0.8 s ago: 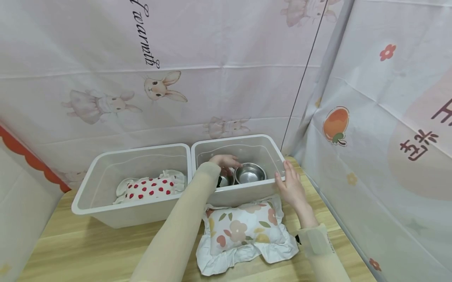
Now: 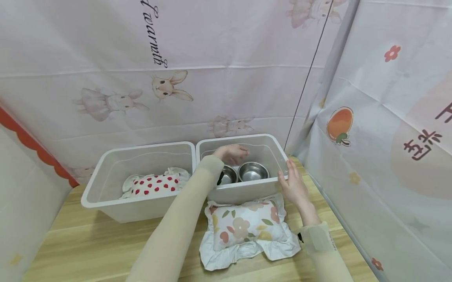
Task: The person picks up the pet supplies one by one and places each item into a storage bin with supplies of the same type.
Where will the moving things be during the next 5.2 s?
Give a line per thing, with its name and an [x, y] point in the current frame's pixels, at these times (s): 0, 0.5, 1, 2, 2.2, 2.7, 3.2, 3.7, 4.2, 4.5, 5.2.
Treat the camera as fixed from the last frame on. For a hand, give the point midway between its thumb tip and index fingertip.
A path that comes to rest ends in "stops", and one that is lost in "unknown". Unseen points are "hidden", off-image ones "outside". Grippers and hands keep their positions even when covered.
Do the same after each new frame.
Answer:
left hand: [245, 151] [235, 132] [196, 126] [79, 202] [72, 203] [83, 199] [87, 195] [88, 193] stops
right hand: [280, 165] [280, 166] [281, 165] [284, 167] [288, 176] [281, 195] [270, 210] [266, 217] [263, 217] stops

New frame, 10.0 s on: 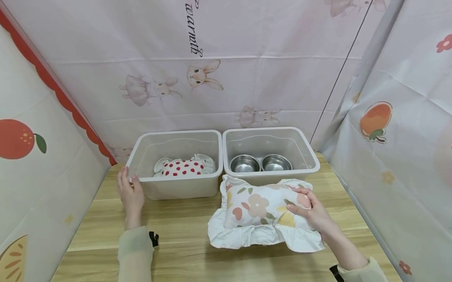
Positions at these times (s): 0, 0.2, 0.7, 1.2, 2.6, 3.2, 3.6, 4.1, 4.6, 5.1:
floral pillow with white ruffle: [265, 207] [265, 206] [264, 204] [263, 200] [252, 186] [248, 179] [245, 174] [240, 165] [235, 159] [226, 155]
right hand: [287, 197] [288, 196] [288, 193] [287, 190] [276, 177] [272, 171] [266, 166] [262, 157] [257, 150] [247, 146]

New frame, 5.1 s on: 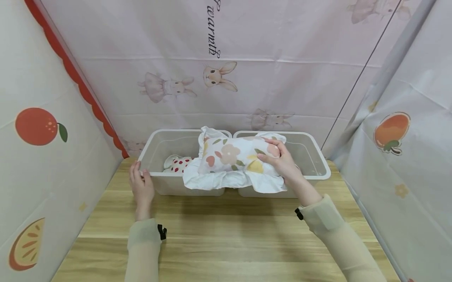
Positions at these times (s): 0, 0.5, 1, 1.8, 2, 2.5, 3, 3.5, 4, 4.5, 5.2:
floral pillow with white ruffle: [237, 156] [229, 150] [223, 142] [216, 138] [214, 138] [208, 140] [207, 140] [202, 144] [194, 148] [189, 150] [187, 152]
right hand: [259, 147] [250, 141] [244, 133] [235, 129] [232, 129] [225, 130] [222, 130] [217, 132] [207, 137] [202, 140] [200, 142]

